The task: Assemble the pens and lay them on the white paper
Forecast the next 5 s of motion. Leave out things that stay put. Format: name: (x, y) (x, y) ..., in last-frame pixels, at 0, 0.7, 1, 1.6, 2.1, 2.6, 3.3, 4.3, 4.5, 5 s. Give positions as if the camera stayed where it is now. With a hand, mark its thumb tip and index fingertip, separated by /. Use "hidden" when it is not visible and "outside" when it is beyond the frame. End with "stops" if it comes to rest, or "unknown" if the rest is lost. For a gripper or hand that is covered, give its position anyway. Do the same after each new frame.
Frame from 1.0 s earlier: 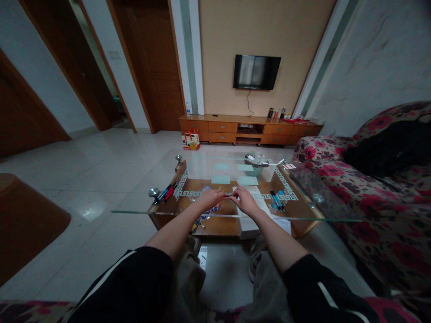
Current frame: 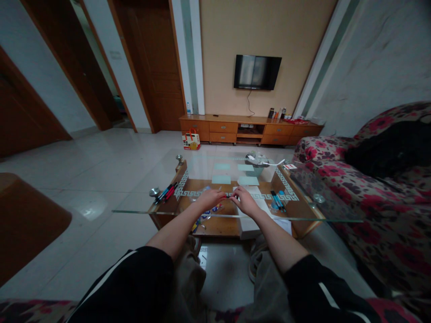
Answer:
black pen tip section: (231, 195) (231, 194) (231, 194) (232, 195) (241, 191) (246, 189) (248, 190) (243, 195) stops
thin pen refill: hidden hidden hidden hidden (229, 192) (231, 189) (238, 188) hidden hidden (231, 198)
right hand: (231, 197)/(232, 198) (231, 196)/(232, 201) (231, 197)/(232, 197) (238, 196)/(235, 195) (234, 190)/(236, 191) (238, 187)/(239, 190) (246, 193)/(247, 191) (244, 200)/(240, 195) (243, 201)/(241, 193) (238, 197)/(237, 195)

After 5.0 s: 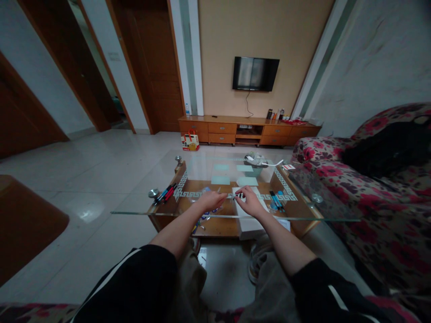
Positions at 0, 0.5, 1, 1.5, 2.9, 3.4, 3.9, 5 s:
right hand: (238, 197)/(237, 195) (245, 197)/(244, 197) (243, 203)/(243, 203) (246, 196)/(246, 198) (248, 201)/(248, 201) (240, 190)/(239, 193) (234, 200)/(232, 196) (249, 195)/(245, 192)

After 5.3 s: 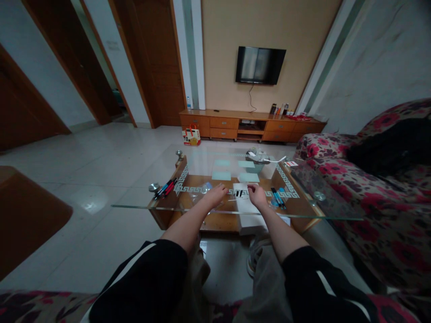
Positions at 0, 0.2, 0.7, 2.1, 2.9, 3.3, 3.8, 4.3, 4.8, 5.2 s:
red pen barrel: (224, 191) (226, 191) (224, 191) (223, 186) (225, 184) (227, 185) (232, 185) stops
thin pen refill: hidden hidden (259, 188) (245, 179) (236, 179) (238, 177) (239, 182) (235, 185) stops
left hand: (223, 198)/(227, 194) (223, 199)/(228, 193) (225, 194)/(224, 191) (225, 188)/(226, 184) (228, 183)/(226, 183) (228, 185)/(227, 182) (235, 190)/(236, 182) (233, 189)/(231, 189) stops
right hand: (250, 189)/(247, 186) (254, 188)/(251, 186) (260, 188)/(256, 185) (248, 179)/(247, 179) (237, 180)/(236, 180) (242, 177)/(241, 177) (243, 184)/(241, 185) (239, 187)/(237, 187) stops

